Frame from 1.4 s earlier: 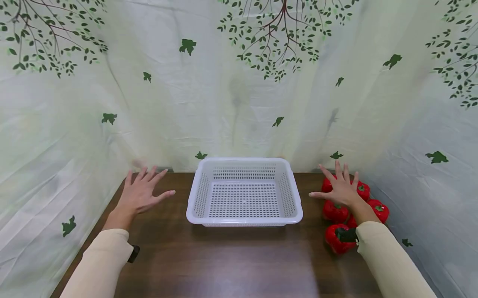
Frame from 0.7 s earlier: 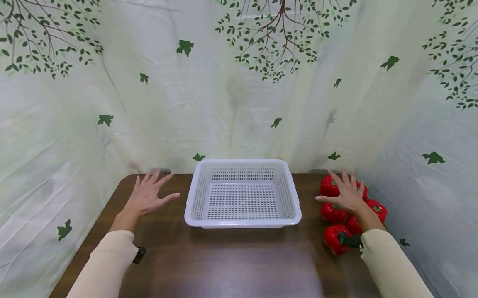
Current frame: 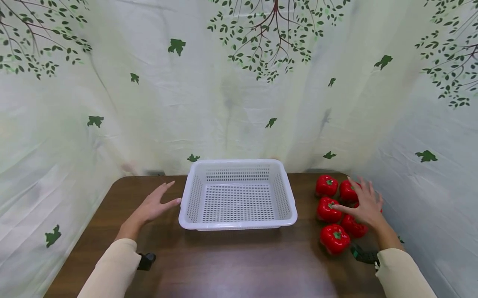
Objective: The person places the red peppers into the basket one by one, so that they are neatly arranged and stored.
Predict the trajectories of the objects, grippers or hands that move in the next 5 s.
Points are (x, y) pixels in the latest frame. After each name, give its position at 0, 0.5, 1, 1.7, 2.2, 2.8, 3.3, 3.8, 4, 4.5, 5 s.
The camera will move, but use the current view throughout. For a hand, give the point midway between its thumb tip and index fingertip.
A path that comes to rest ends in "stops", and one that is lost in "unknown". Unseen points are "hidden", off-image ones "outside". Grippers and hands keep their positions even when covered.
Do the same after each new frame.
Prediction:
red bell pepper: (355, 226) (355, 226) (355, 226) (355, 226) (355, 226) (354, 222) (355, 222) (359, 218) (359, 215) (351, 204) (339, 194)
left hand: (171, 191) (170, 191) (171, 195) (179, 197) stops

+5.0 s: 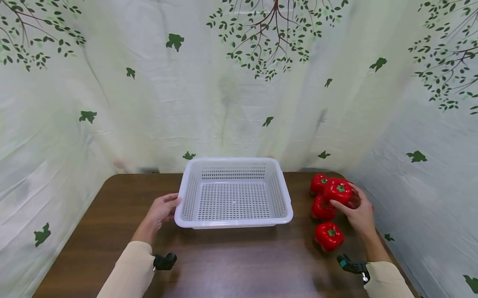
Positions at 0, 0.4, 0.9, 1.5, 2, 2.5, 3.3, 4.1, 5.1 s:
red bell pepper: (338, 192) (327, 186) (313, 178) (293, 175) (276, 171) (260, 173) (240, 176) (220, 180) (203, 177)
right hand: (335, 190) (325, 184) (309, 174) (287, 173) (269, 169) (252, 171) (233, 174) (213, 178) (195, 176)

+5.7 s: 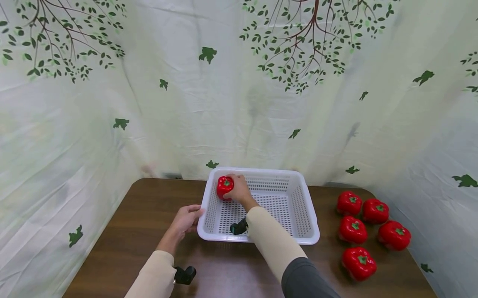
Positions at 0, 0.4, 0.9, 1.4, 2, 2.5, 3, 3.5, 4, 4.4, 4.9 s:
red bell pepper: (359, 263) (359, 263) (359, 263) (359, 263) (359, 263) (359, 263) (359, 263) (359, 263) (359, 263) (359, 263) (368, 268)
right hand: (219, 185) (223, 182) (233, 184) (248, 186) (270, 191) (295, 197) (317, 208) (334, 220) (348, 233) (350, 241) (349, 249)

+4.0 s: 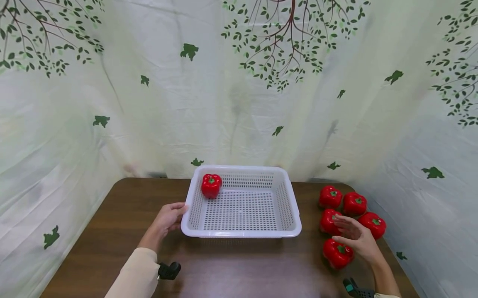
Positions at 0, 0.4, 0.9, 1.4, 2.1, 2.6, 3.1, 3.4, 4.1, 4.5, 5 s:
red bell pepper: (338, 252) (338, 252) (338, 251) (338, 251) (335, 244) (331, 237) (329, 229) (327, 225) (320, 214) (310, 204) (293, 195)
right hand: (328, 225) (329, 233) (329, 240) (327, 246) (327, 241) (324, 232) (324, 225) (322, 221) (316, 210) (305, 202) (290, 193)

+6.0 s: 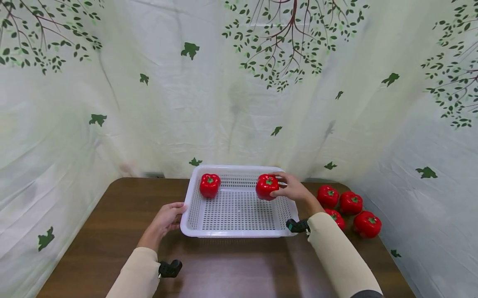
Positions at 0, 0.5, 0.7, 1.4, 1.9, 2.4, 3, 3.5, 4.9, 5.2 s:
red bell pepper: (267, 187) (257, 187) (254, 187) (242, 185) (236, 185) (233, 186) stops
right hand: (263, 184) (252, 184) (248, 184) (237, 183) (232, 182) (227, 183) (226, 182) (233, 183) (274, 193) (286, 196)

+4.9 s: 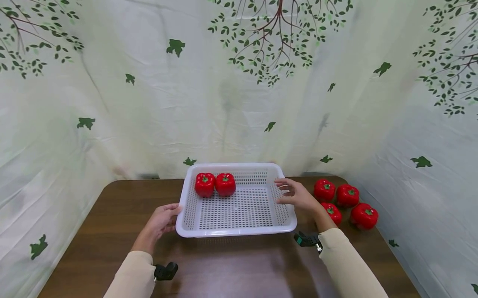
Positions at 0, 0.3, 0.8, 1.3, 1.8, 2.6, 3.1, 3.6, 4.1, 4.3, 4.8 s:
red bell pepper: (332, 214) (332, 214) (332, 214) (332, 214) (327, 214) (327, 216) (323, 215) (322, 208) (318, 199) (316, 195) (310, 186)
right hand: (268, 190) (281, 192) (303, 198) (318, 205) (317, 212) (320, 215) (316, 213) (314, 207) (311, 197) (308, 193) (303, 184)

